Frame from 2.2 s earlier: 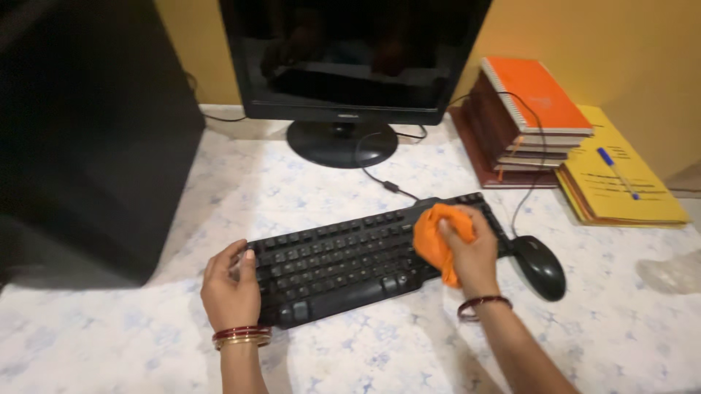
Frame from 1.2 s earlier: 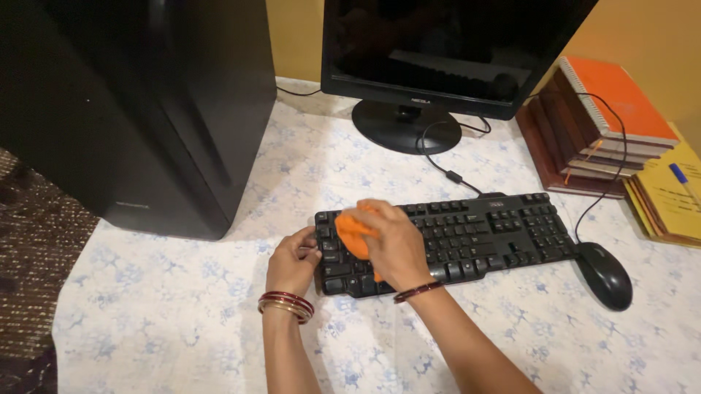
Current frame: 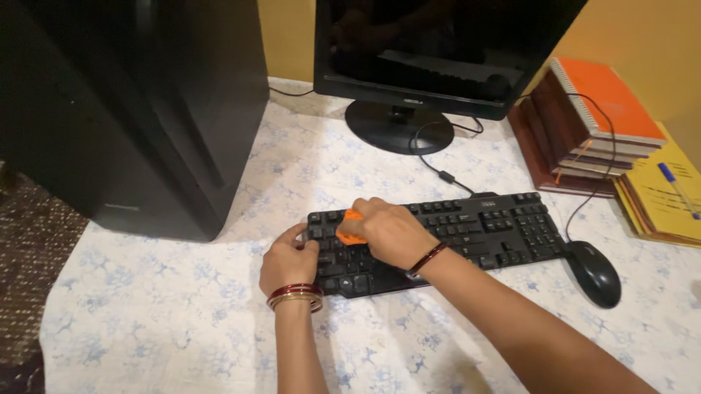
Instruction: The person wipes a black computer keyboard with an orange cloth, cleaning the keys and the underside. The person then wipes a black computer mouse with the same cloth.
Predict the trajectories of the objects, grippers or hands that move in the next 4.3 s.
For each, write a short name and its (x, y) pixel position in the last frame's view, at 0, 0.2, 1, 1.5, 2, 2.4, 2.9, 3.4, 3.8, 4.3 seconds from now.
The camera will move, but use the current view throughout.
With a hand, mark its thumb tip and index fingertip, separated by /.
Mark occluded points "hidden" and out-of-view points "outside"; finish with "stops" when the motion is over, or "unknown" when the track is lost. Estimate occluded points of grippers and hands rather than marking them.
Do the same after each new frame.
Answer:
orange cloth: (350, 228) (350, 224) (393, 215) (467, 209) (488, 212) (503, 214) (543, 213) (528, 205) (575, 203) (554, 200)
left hand: (312, 245)/(304, 227) (310, 244)/(302, 225) (320, 234)/(315, 206) (321, 234)/(322, 205) (308, 239)/(312, 213) (311, 235)/(311, 212) (452, 260)/(435, 207) (458, 281)/(438, 218) stops
right hand: (370, 234)/(344, 229) (368, 232)/(342, 227) (419, 226)/(387, 215) (484, 219)/(455, 205) (502, 221)/(477, 207) (512, 222)/(501, 208) (538, 225)/(541, 202) (532, 219)/(523, 201) (567, 213)/(566, 195) (559, 216)/(553, 196)

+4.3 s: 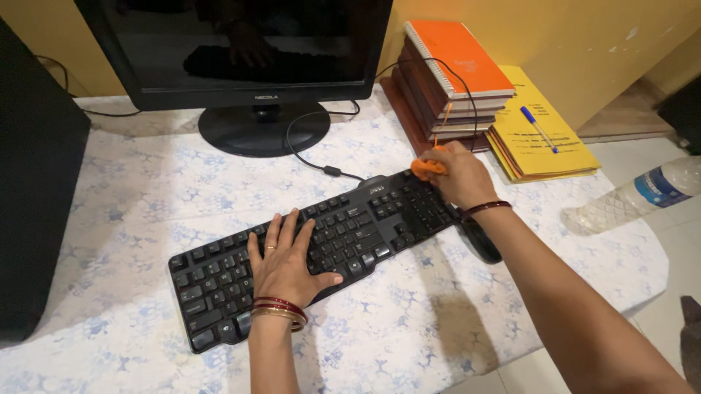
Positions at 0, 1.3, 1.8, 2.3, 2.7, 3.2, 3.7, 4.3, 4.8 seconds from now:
orange cloth: (427, 167) (196, 301) (249, 271) (237, 275) (327, 237) (321, 237) (335, 231) (398, 214) (440, 205)
left hand: (343, 284)/(312, 220) (180, 312)/(177, 295) (178, 314)/(175, 298) (178, 316)/(175, 300) (177, 315)/(174, 300) (178, 317)/(176, 301) (178, 318)/(176, 300) (173, 306)/(166, 287) (347, 268)/(321, 212)
right hand: (434, 183)/(426, 165) (219, 312)/(180, 299) (276, 273)/(244, 276) (268, 279)/(230, 281) (344, 242)/(319, 238) (338, 247)/(314, 241) (352, 241)/(329, 230) (397, 218)/(397, 201) (440, 206)/(444, 189)

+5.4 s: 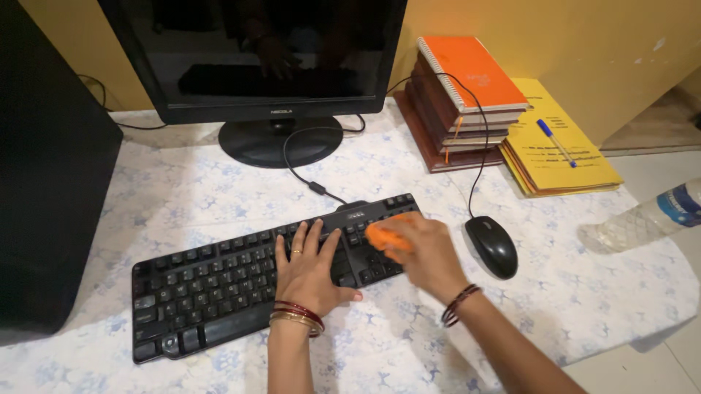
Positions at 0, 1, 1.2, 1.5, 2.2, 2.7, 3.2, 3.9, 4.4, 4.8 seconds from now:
black computer keyboard: (289, 271) (287, 276) (289, 275) (289, 273) (294, 270) (294, 269) (296, 269) (303, 262) (340, 249) (335, 248)
orange cloth: (388, 235) (428, 241) (425, 222) (439, 249) (383, 256) (386, 252) (393, 295) (350, 273) (264, 317) (214, 338)
left hand: (359, 303)/(336, 231) (365, 293)/(348, 234) (366, 293)/(349, 234) (366, 292)/(349, 233) (365, 295)/(348, 235) (365, 294)/(347, 233) (364, 290)/(346, 233) (161, 292)/(133, 287) (206, 312)/(194, 278) (206, 324)/(198, 290)
right hand: (393, 248)/(384, 227) (434, 251)/(417, 237) (435, 237)/(418, 219) (447, 262)/(429, 243) (404, 268)/(377, 256) (408, 269)/(380, 253) (403, 307)/(384, 285) (350, 271)/(356, 251) (285, 327)/(252, 311) (237, 356)/(199, 336)

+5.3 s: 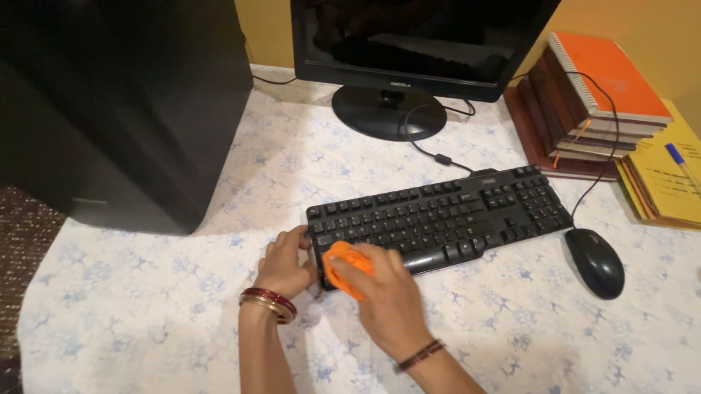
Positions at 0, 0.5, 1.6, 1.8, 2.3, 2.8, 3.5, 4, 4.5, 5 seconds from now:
orange cloth: (346, 268) (360, 262) (438, 258) (433, 234) (455, 242) (447, 251) (479, 261) (490, 238) (534, 250) (535, 243)
left hand: (315, 269)/(306, 231) (314, 271)/(302, 240) (311, 271)/(301, 239) (311, 272)/(301, 240) (311, 272)/(301, 240) (310, 276)/(300, 241) (314, 278)/(304, 243) (314, 281)/(304, 244) (312, 254)/(301, 231) (329, 237)/(300, 221)
right hand: (366, 291)/(334, 265) (377, 280)/(347, 259) (439, 271)/(421, 248) (443, 257)/(424, 231) (455, 260)/(437, 238) (456, 274)/(437, 249) (481, 274)/(467, 250) (490, 258)/(476, 233) (536, 247)/(534, 225) (534, 239)/(546, 221)

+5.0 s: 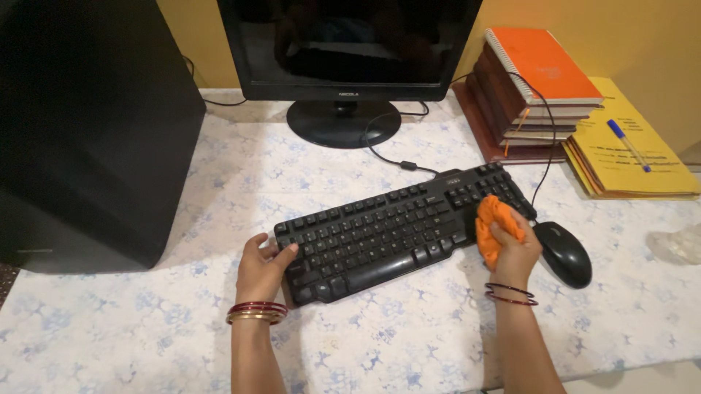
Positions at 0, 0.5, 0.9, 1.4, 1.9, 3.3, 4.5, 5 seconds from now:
black computer keyboard: (407, 231) (409, 238) (391, 234) (402, 240) (406, 222) (383, 196) (374, 212) (354, 211)
orange cloth: (495, 228) (511, 226) (465, 217) (415, 225) (414, 211) (206, 267) (482, 112) (479, 174)
left hand: (295, 248)/(266, 236) (311, 247)/(285, 220) (250, 253)/(256, 241) (284, 248)/(291, 253) (275, 243)/(287, 259) (221, 256)/(240, 234) (281, 270)/(270, 235) (262, 242)/(254, 226)
right hand: (494, 223)/(503, 205) (505, 223)/(515, 202) (462, 224)/(470, 200) (412, 231)/(423, 200) (423, 206)/(433, 179) (193, 312)/(197, 275) (478, 110)/(479, 105) (493, 150)/(492, 149)

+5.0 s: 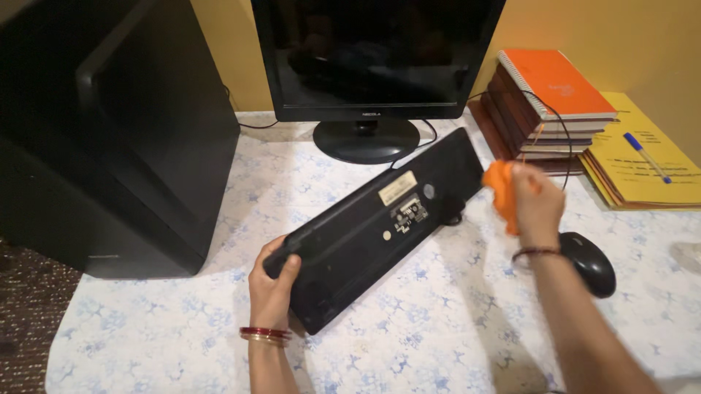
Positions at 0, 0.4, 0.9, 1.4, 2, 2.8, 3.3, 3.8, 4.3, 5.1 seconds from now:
black computer keyboard: (383, 227) (383, 241) (396, 245) (390, 246) (391, 246) (394, 240) (393, 230) (396, 221) (393, 234) (406, 222)
orange cloth: (504, 192) (372, 269) (278, 267) (429, 187) (459, 214) (343, 297) (231, 239) (299, 326) (374, 263) (309, 236)
left hand: (298, 255)/(290, 240) (274, 256)/(286, 257) (248, 256)/(279, 256) (279, 253)/(281, 259) (281, 253)/(281, 256) (262, 252)/(276, 231) (280, 258)/(285, 221) (286, 256)/(283, 218) (296, 274)/(281, 224) (307, 281)/(299, 262)
right hand: (517, 168)/(516, 168) (366, 261)/(370, 236) (281, 281)/(276, 257) (430, 191)/(430, 177) (464, 217)/(466, 204) (351, 305)/(336, 279) (249, 257)/(233, 255) (317, 332)/(298, 322) (377, 274)/(372, 245) (309, 269)/(298, 217)

